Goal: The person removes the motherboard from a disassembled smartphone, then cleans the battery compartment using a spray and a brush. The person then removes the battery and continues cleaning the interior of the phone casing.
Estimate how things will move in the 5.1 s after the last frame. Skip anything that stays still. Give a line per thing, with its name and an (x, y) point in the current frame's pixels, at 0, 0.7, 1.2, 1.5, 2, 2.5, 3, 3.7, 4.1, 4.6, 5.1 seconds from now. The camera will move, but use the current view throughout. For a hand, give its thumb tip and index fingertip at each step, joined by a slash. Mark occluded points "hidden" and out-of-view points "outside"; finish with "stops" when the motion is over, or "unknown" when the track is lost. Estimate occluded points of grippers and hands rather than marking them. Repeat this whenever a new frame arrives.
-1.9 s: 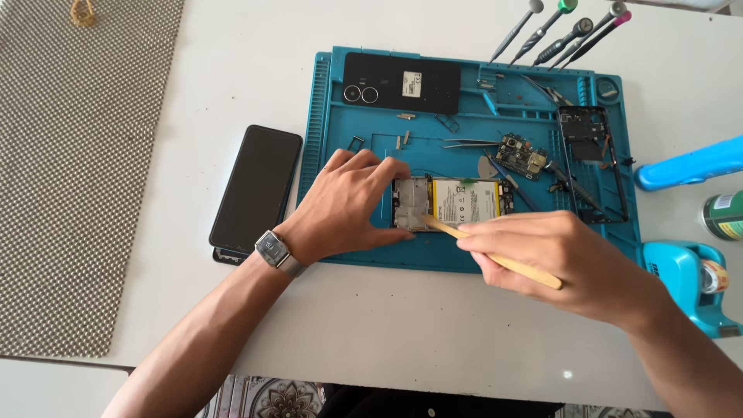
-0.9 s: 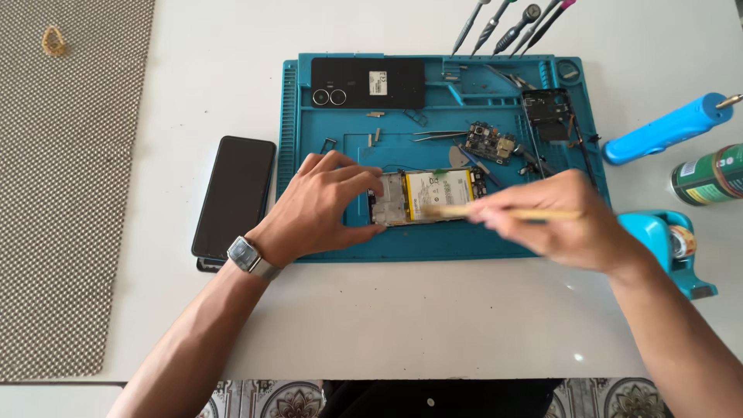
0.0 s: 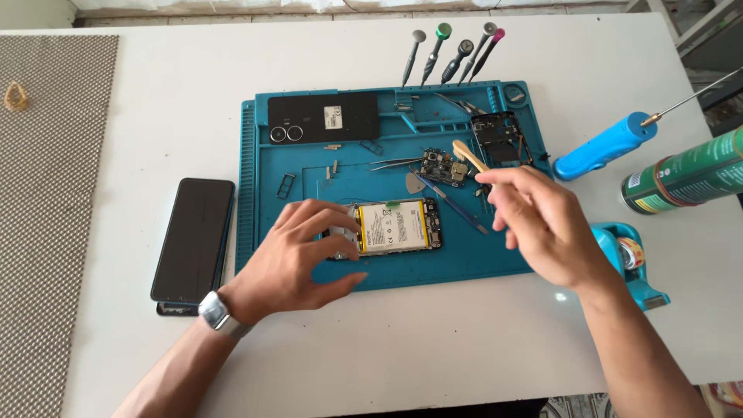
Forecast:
bamboo toothbrush: (485, 172) (479, 214) (448, 235) (437, 244) (444, 249) (445, 240) (444, 241) (463, 166) (464, 171) (468, 169) (463, 174)
white phone battery with yellow edges: (391, 225) (391, 225) (391, 225) (391, 225) (391, 225) (391, 225) (391, 225) (395, 226) (395, 226) (404, 234) (402, 233)
left hand: (356, 279)/(350, 259) (418, 252)/(418, 201) (419, 248)/(414, 198) (421, 249)/(410, 195) (422, 248)/(405, 191) (420, 249)/(404, 196) (417, 250)/(403, 200) (416, 252)/(417, 201) (415, 258)/(386, 198) (421, 265)/(400, 205) (421, 266)/(399, 202)
right hand: (495, 189)/(479, 181) (485, 215)/(469, 198) (453, 276)/(450, 233) (441, 291)/(440, 248) (451, 293)/(444, 255) (452, 286)/(445, 245) (442, 285)/(440, 242) (468, 194)/(459, 173) (469, 202)/(453, 180) (463, 204)/(455, 181) (451, 214)/(448, 187)

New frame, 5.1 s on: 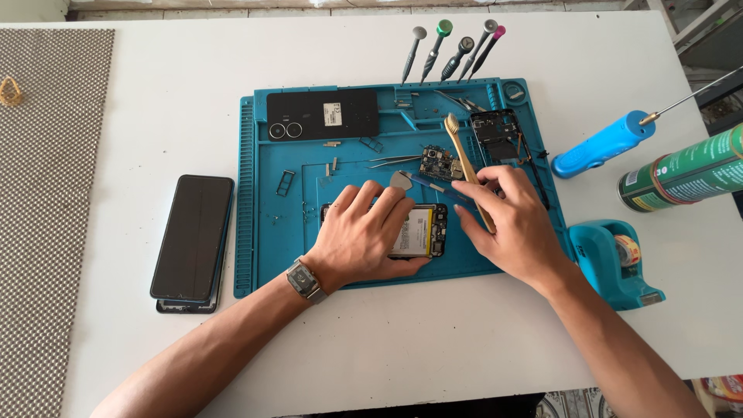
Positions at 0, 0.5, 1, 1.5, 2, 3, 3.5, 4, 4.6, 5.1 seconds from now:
bamboo toothbrush: (470, 173) (468, 181) (479, 152) (465, 198) (473, 190) (431, 223) (464, 189) (412, 216) stops
opened phone chassis: (385, 230) (384, 224) (384, 225) (384, 225) (383, 227) (342, 181) (341, 185) (335, 177) (336, 177) (333, 167)
white phone battery with yellow edges: (409, 231) (405, 224) (405, 225) (408, 226) (406, 227) (358, 155) (351, 168) (348, 152) (348, 153) (340, 144)
left hand: (426, 264)/(405, 200) (424, 254)/(400, 191) (424, 255)/(401, 194) (425, 255)/(403, 197) (425, 256)/(401, 199) (368, 165)/(357, 156) (369, 193)/(348, 150) (360, 167)/(344, 145) (365, 179)/(343, 142) (357, 165)/(334, 135)
right hand: (458, 212)/(455, 186) (471, 201)/(460, 183) (474, 194)/(464, 174) (477, 214)/(479, 192) (486, 202)/(510, 221) (452, 220)/(460, 235) (478, 192)/(481, 198) (395, 269)/(389, 255) (373, 264)/(375, 262) (353, 199)/(361, 198)

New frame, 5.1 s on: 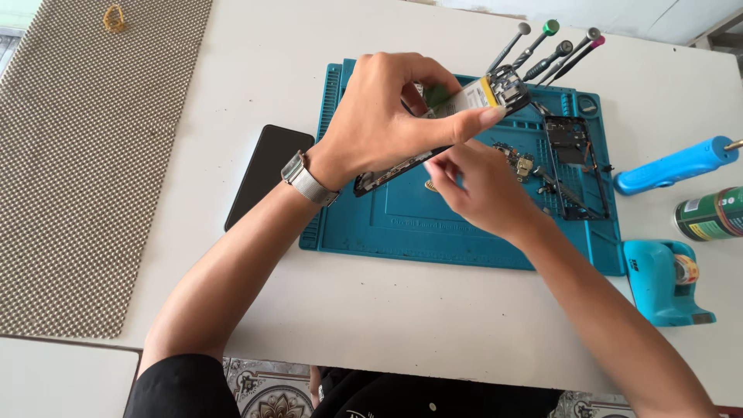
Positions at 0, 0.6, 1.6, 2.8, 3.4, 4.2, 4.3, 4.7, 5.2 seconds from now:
bamboo toothbrush: (434, 186) (434, 186) (528, 178) (551, 165) stops
opened phone chassis: (442, 129) (442, 143) (445, 216) (444, 218) (449, 215) stops
white phone battery with yellow edges: (462, 104) (463, 122) (461, 217) (456, 214) (564, 172) (563, 162) (547, 176) (414, 168) (391, 139)
left hand: (481, 127)/(443, 99) (475, 154)/(449, 110) (462, 270)/(455, 170) (417, 249)/(432, 166) (429, 246)/(430, 187) (425, 248)/(421, 215) (442, 242)/(427, 207) (395, 145)/(399, 151) (376, 140)/(359, 112)
right hand: (431, 172)/(438, 173) (440, 172)/(441, 149) (519, 188)/(527, 182) (487, 200)/(484, 197) (608, 156)/(596, 162) (610, 144)/(609, 145) (592, 153)/(586, 156) (488, 216)/(498, 186) (461, 253)/(471, 184)

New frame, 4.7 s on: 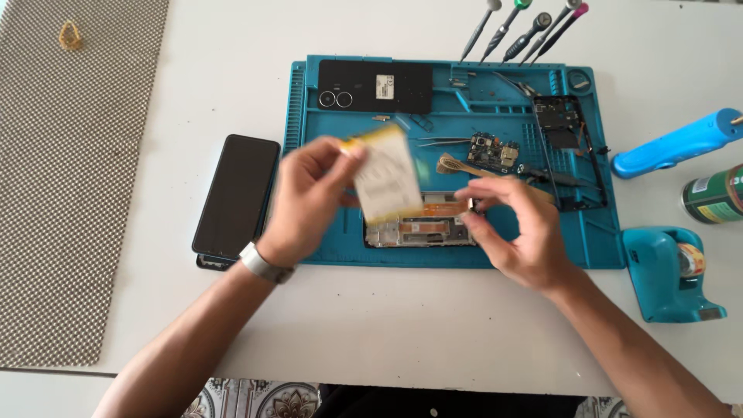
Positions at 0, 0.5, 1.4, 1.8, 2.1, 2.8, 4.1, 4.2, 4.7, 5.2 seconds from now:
opened phone chassis: (425, 221) (428, 218) (481, 171) (458, 191) (434, 218) (428, 220) (424, 219) (439, 230) (466, 257) (480, 265)
white phone battery with yellow edges: (384, 175) (364, 144) (366, 150) (326, 138) (301, 202) (332, 155) (344, 139) stops
left hand: (358, 155)/(367, 160) (346, 148)/(327, 119) (344, 157)/(327, 120) (294, 127)/(313, 117) (276, 124)/(308, 174) (285, 124)/(310, 133) (425, 229)/(432, 200) (428, 237)/(440, 205) (429, 263)/(449, 226) (426, 267)/(447, 249)
right hand: (464, 221)/(472, 188) (444, 258)/(448, 186) (472, 211)/(524, 156) (460, 233)/(489, 170) (444, 261)/(457, 192) (440, 262)/(452, 192) (441, 250)/(474, 199) (453, 235)/(469, 201) (496, 270)/(518, 233) (504, 297)/(532, 245)

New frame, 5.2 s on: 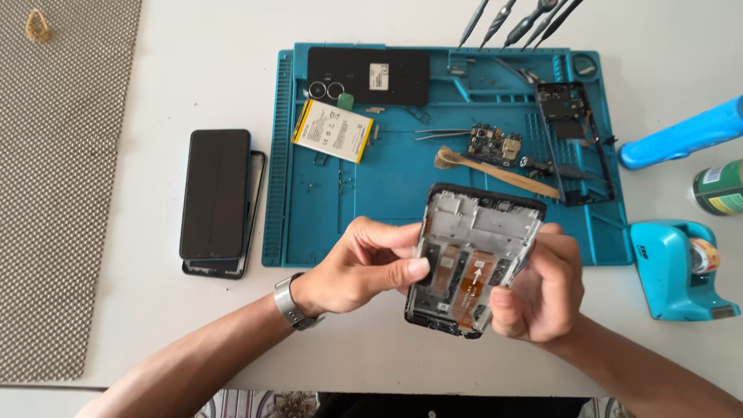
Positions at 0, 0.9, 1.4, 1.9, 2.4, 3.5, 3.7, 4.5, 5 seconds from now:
bamboo toothbrush: (498, 173) (498, 173) (498, 173) (498, 173) (491, 164) (425, 204) (410, 231) (428, 184) (448, 205)
opened phone chassis: (472, 260) (457, 250) (436, 207) (431, 204) stops
left hand: (417, 263)/(438, 244) (413, 265)/(439, 216) (403, 219)/(368, 146) (388, 240)/(375, 174) (387, 239)/(375, 163) (401, 234)/(389, 182) (396, 236)/(388, 186) (397, 234)/(419, 210) (400, 238)/(402, 218)
right hand: (496, 293)/(526, 239) (492, 257)/(502, 208) (477, 190)/(467, 180) (455, 208)/(467, 163) (503, 179)/(514, 166) (426, 216)/(429, 197) (421, 234)/(417, 215) (431, 193)/(435, 193) (456, 223)/(466, 212)

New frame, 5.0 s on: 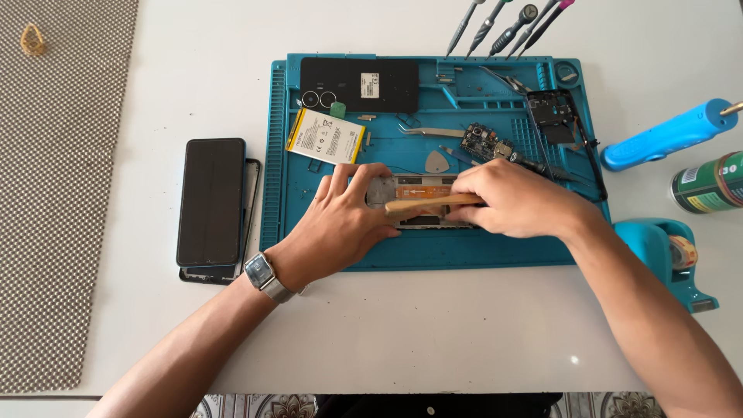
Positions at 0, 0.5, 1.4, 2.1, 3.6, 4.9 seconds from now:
bamboo toothbrush: (443, 202) (443, 211) (466, 154) (463, 163) (445, 163) (417, 200)
opened phone chassis: (423, 201) (423, 201) (423, 201) (420, 202) (405, 223) (409, 223)
left hand: (395, 239)/(397, 219) (397, 239)/(403, 193) (396, 239)/(396, 190) (391, 240)/(414, 210) (430, 288)/(434, 250) (424, 277)/(427, 234)
right hand: (449, 223)/(458, 212) (453, 234)/(460, 224) (468, 177)/(476, 181) (474, 188)/(478, 188) (496, 191)/(505, 178) (495, 51)/(512, 41)

